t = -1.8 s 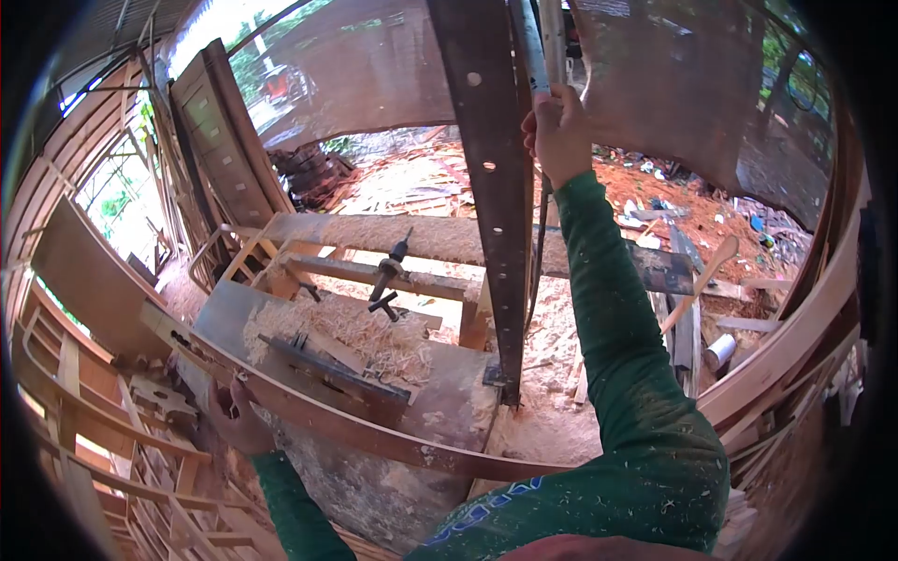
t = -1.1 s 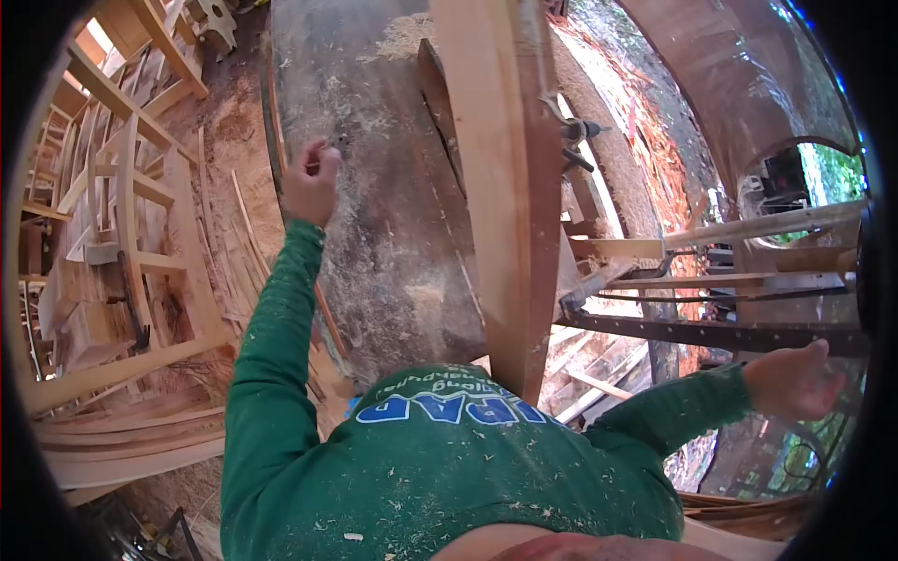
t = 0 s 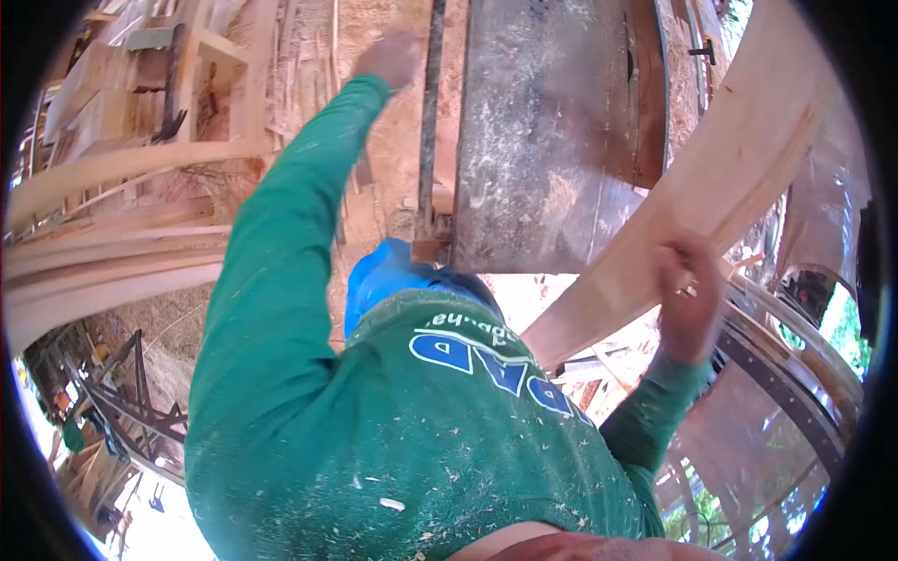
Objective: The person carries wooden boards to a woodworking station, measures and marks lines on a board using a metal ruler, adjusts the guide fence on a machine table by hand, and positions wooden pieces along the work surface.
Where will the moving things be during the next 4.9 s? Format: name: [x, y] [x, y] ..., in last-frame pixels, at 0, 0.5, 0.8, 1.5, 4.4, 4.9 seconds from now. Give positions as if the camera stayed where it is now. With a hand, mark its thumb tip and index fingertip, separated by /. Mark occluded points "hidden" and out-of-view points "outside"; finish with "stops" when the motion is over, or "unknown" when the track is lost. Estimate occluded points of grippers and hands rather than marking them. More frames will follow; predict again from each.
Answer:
left hand: [415, 54]/[420, 36] [298, 298]/[290, 292] [258, 216]/[257, 210] outside unknown
right hand: [658, 255]/[671, 240] [424, 295]/[426, 272] [300, 127]/[310, 108] outside unknown

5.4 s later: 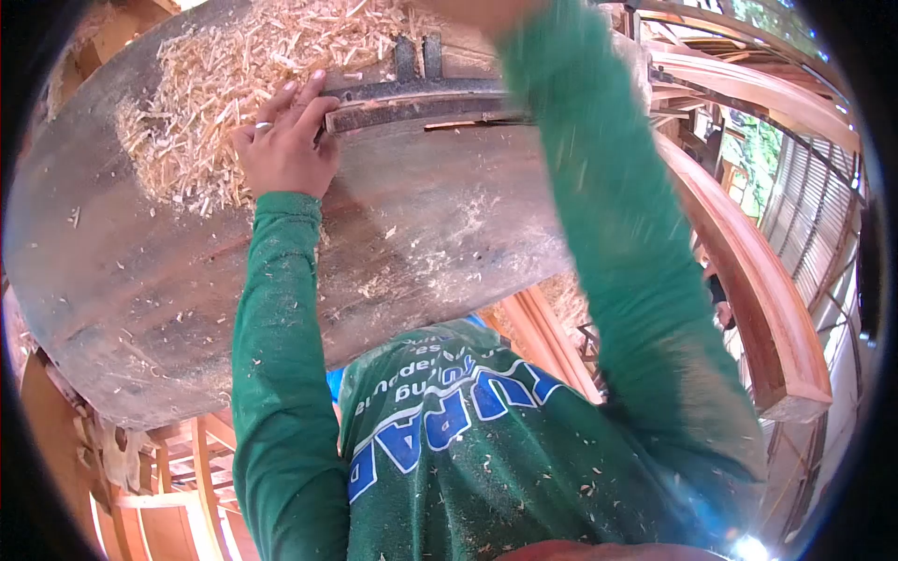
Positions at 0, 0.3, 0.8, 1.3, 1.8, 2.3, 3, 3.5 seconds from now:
metal and wood guide fence: hidden [482, 102] [498, 103] [504, 96] [507, 100] [507, 97] [507, 97] [498, 97]

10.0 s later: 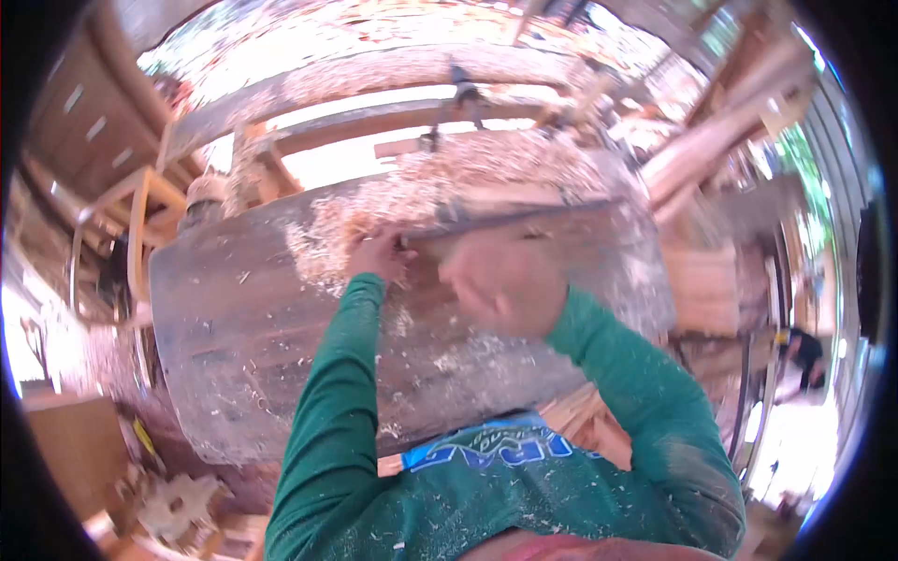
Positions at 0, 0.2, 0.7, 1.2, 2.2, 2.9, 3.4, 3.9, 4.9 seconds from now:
long wooden plank: [730, 126] [730, 126] [730, 126] [730, 126] [730, 126] [730, 126] [695, 215] [679, 224] [663, 226]
left hand: [406, 253]/[397, 232] [370, 291]/[367, 267] [530, 357]/[504, 346] [661, 328]/[662, 306] [673, 320]/[668, 316] [687, 246]/[682, 248] [723, 191]/[735, 183] [708, 214]/[710, 214] [644, 231]/[642, 223]
right hand: [469, 284]/[458, 266] [576, 414]/[574, 407] [629, 450]/[628, 447] [663, 474]/[662, 474] [719, 351]/[716, 353] [708, 219]/[705, 217] [700, 227]/[696, 224] [687, 212]/[680, 201] [674, 221]/[668, 214]

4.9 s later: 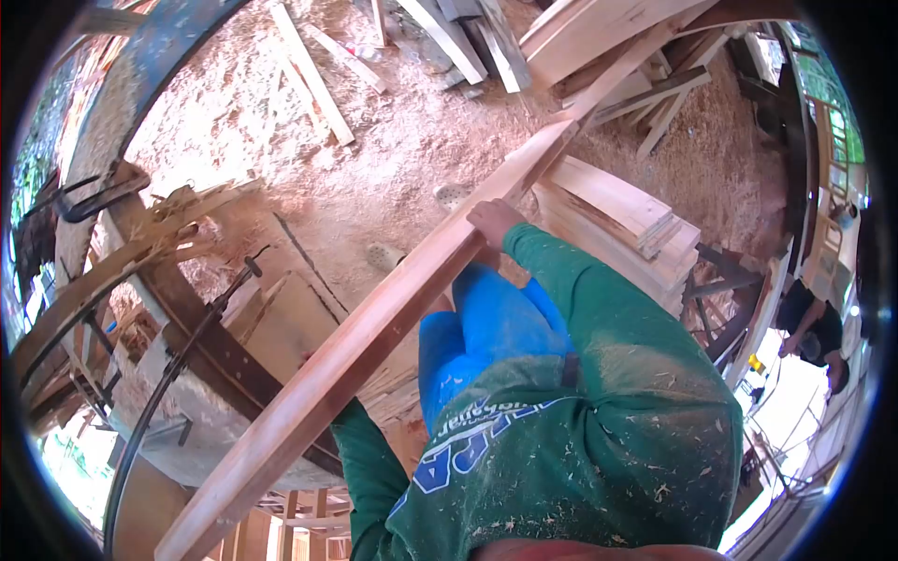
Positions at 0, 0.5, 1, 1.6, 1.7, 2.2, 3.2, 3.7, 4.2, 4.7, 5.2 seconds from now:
long wooden plank: [393, 309] [401, 345] [343, 432] [356, 396] [355, 395] [347, 385] [280, 367] [286, 358] [281, 360] stops
left hand: [297, 379]/[296, 361] [298, 423]/[300, 415] [315, 506]/[295, 470] [313, 478]/[301, 439] [308, 478]/[297, 436] [291, 460]/[284, 425] [212, 455]/[215, 456] [209, 441]/[203, 447] [202, 464]/[210, 461] [202, 453]/[210, 456] [197, 452]/[206, 455]
right hand: [488, 233]/[472, 217] [513, 245]/[502, 237] [645, 283]/[635, 253] [601, 270]/[617, 231] [595, 269]/[611, 230] [579, 267]/[607, 227] [533, 207]/[559, 215] [524, 205]/[549, 198] [517, 212]/[541, 194] [509, 227]/[532, 202] [500, 238]/[523, 209]

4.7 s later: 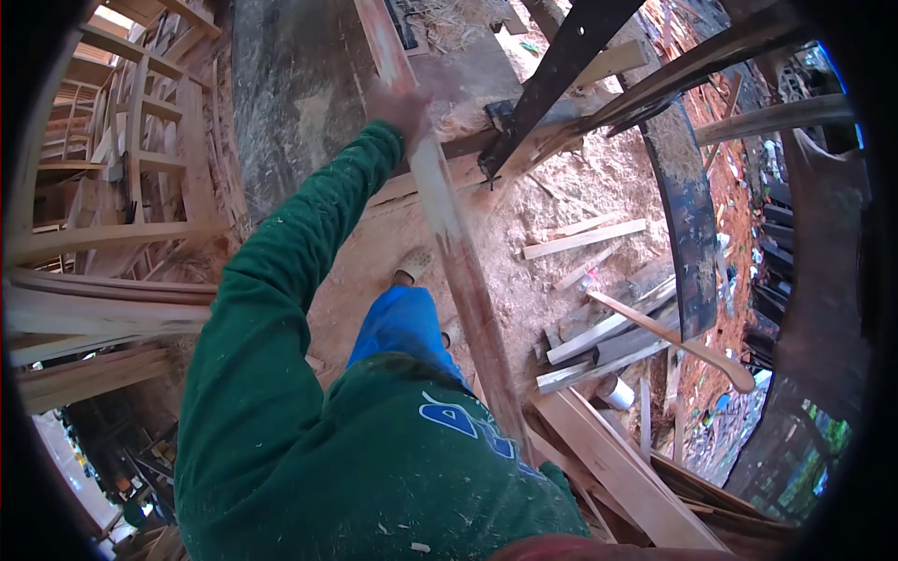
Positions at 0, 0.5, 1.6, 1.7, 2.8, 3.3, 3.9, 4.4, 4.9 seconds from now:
long wooden plank: [442, 210] [436, 203] [444, 302] [447, 308] [442, 304] [379, 86] [347, 32] outside [328, 8]
left hand: [425, 94]/[398, 85] [417, 77]/[389, 71] [365, 55]/[372, 58] [364, 56]/[370, 60] [298, 2]/outside [324, 31]/[375, 27] [320, 41]/[354, 51] unknown
right hand: [526, 411]/[522, 417] [521, 407]/[520, 413] [507, 385]/[513, 394] [509, 381]/[509, 392] [497, 394]/[509, 386] [467, 315]/[486, 294] [442, 285]/[463, 266] [470, 298]/[479, 262] [616, 188]/[627, 193]

